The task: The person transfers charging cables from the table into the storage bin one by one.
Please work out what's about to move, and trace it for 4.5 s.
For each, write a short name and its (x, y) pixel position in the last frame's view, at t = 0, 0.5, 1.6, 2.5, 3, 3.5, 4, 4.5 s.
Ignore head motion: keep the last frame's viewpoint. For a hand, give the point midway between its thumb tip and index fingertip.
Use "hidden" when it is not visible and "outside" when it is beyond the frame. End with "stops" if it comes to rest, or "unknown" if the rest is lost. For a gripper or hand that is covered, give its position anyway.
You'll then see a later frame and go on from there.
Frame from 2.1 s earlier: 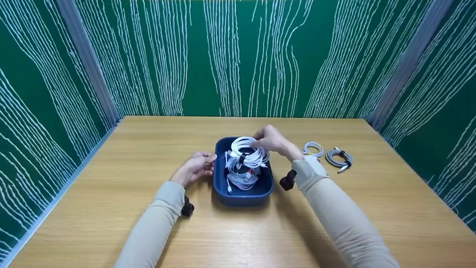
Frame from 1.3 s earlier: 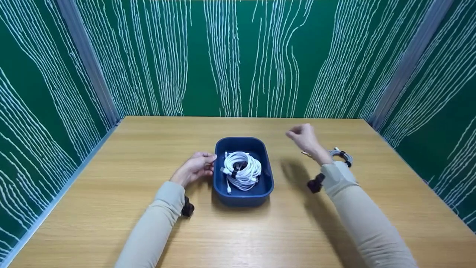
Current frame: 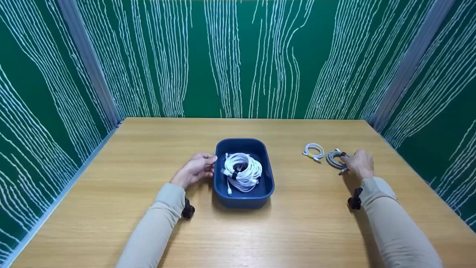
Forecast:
gray cable coil with black strap: (339, 160) (340, 163) (337, 160) (325, 156) (316, 155) (307, 154) (300, 150) (289, 146)
right hand: (354, 157) (357, 163) (355, 157) (343, 153) (334, 152) (325, 150) (316, 147) (306, 142)

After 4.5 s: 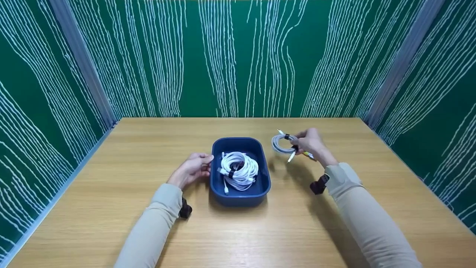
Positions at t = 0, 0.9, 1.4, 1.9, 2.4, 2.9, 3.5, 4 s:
gray cable coil with black strap: (285, 144) (264, 141) (253, 142) (253, 151) stops
right hand: (301, 140) (280, 138) (268, 138) (288, 132) (324, 142) (326, 145) (330, 153) (332, 152)

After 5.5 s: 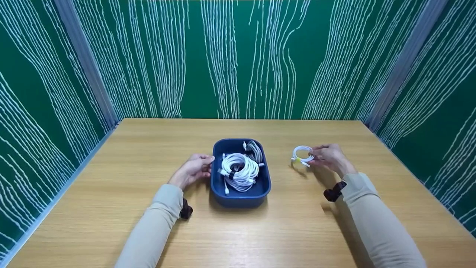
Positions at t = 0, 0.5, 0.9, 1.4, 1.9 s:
small white cable coil with yellow tie: (303, 155) (298, 150) (293, 146) (283, 143) (273, 140)
right hand: (320, 150) (314, 146) (309, 141) (299, 137) (289, 135)

